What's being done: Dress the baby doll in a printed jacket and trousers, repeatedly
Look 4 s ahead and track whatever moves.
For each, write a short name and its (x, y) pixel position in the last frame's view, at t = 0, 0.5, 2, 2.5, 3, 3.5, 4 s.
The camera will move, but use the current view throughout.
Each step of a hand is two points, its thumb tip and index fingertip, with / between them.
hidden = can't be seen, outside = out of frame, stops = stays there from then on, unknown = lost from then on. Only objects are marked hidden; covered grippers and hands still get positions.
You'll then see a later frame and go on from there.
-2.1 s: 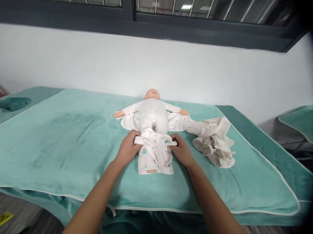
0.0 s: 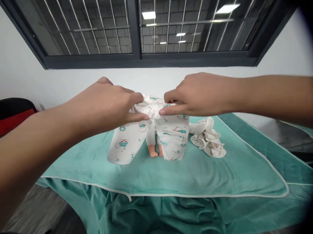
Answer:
baby doll: (154, 138) hidden (155, 119) (142, 113) (121, 116) stops
white trousers with teal print: (152, 127) (165, 140) (132, 146) (132, 146) (132, 146) (134, 147) (149, 140)
white jacket with teal print: (174, 127) (174, 127) (174, 127) (174, 127) (174, 127) (159, 129) (163, 128)
left hand: (126, 103)/(123, 104) (147, 122)/(141, 122) (152, 125)/(150, 124) (137, 112)/(139, 115) (116, 119)/(116, 119) (132, 134)/(138, 134) (148, 121)/(151, 119)
right hand: (168, 89)/(177, 98) (173, 111)/(181, 111) (160, 110)/(163, 106) (144, 102)/(146, 106) (129, 108)/(132, 107) (160, 120)/(160, 120) (169, 133)/(171, 133)

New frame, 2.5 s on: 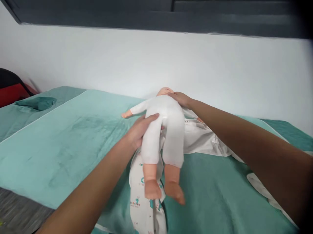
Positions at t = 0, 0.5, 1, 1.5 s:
baby doll: (165, 114) (129, 113) stops
white trousers with teal print: (143, 192) (143, 192) (151, 186) (203, 207)
white jacket with teal print: (198, 138) (198, 138) (180, 135) (193, 140)
left hand: (160, 114)/(161, 117) (120, 119)/(119, 116) (148, 154)/(158, 153) (187, 142)/(191, 137)
right hand: (167, 92)/(168, 98) (141, 100)/(144, 97) (189, 126)/(189, 125) (226, 171)/(226, 169)

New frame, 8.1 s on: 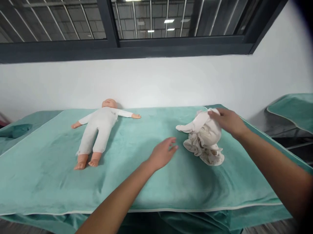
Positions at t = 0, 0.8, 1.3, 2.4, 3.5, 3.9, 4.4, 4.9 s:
cream jacket with faint print: (205, 127) (153, 126) (122, 140) (150, 139) (156, 145) (156, 143) (158, 148) (158, 145)
crumpled cream printed trousers: (205, 151) (205, 151) hidden (233, 149) stops
left hand: (178, 147)/(180, 139) (139, 112)/(141, 107) (126, 118)/(130, 119) (117, 122)/(120, 118) (134, 166)/(137, 157) (130, 161)/(134, 159) (139, 150)/(141, 148) (168, 134)/(167, 128)
right hand: (209, 113)/(212, 118) (184, 117)/(178, 111) unknown

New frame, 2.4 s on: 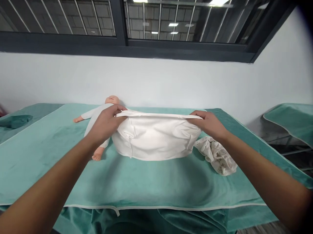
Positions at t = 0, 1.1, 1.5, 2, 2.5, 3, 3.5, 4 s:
cream jacket with faint print: (156, 135) (159, 144) (159, 141) (160, 147) (159, 144) (157, 146) (158, 142) (160, 145)
left hand: (126, 117)/(129, 113) (137, 161)/(140, 153) (133, 156)/(137, 155) (143, 146)/(145, 144) (170, 133)/(170, 127) (168, 129)/(168, 125) (170, 143)/(173, 141) (136, 131)/(134, 131)
right hand: (188, 119)/(189, 122) (193, 155)/(193, 147) (195, 153)/(191, 152) (188, 138)/(189, 140) (202, 118)/(203, 121) (200, 121)/(200, 122) (191, 143)/(194, 140) (193, 131)/(193, 132)

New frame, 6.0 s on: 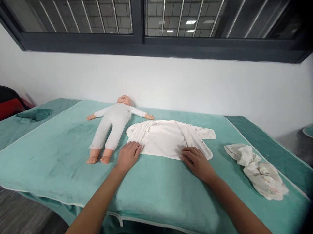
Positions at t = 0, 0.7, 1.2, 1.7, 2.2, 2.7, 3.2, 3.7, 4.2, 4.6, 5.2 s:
baby doll: (118, 116) (116, 118) (115, 116) (163, 128) (173, 133) (175, 137) (175, 136) (174, 137) (176, 138) (176, 137) (175, 135)
cream jacket with faint print: (165, 139) (189, 145) (189, 145) (189, 145) (189, 145) (189, 145) (154, 139) (152, 139) (152, 139) (152, 138) (155, 126)
left hand: (141, 147)/(140, 149) (104, 129)/(102, 124) (106, 120)/(111, 118) (155, 138)/(151, 127) (169, 140)/(164, 133) (167, 141)/(164, 135) (143, 127)/(142, 126) (138, 125)/(137, 125) (136, 123)/(135, 124) (141, 124)/(139, 123) (160, 126)/(159, 121)
right hand: (183, 157)/(181, 156) (132, 109)/(135, 109) (120, 101)/(124, 103) (165, 105)/(166, 103) (175, 111)/(175, 110) (152, 128)/(149, 123) (158, 121)/(155, 118) (158, 122)/(157, 121) (160, 121)/(161, 121) (162, 121)/(161, 120) (164, 113)/(160, 113)

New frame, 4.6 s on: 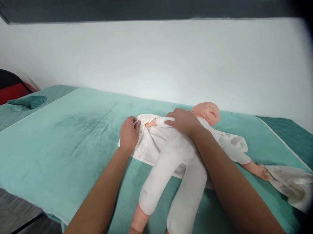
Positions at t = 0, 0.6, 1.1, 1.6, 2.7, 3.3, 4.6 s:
baby doll: (186, 144) (185, 144) (185, 138) (179, 134) (176, 138) stops
cream jacket with faint print: (152, 143) (157, 127) (157, 134) (155, 129) (162, 136) (162, 135) (198, 151)
left hand: (138, 122)/(136, 121) (164, 129)/(163, 120) (157, 128)/(159, 130) (161, 118)/(161, 125) (137, 134)/(137, 122) (121, 132)/(122, 121) (157, 175)/(161, 158)
right hand: (167, 120)/(167, 118) (172, 110)/(166, 109) (209, 133)/(210, 146) (192, 132)/(206, 123) (210, 135)/(205, 132) (229, 135)/(224, 133) (222, 132)/(218, 129)

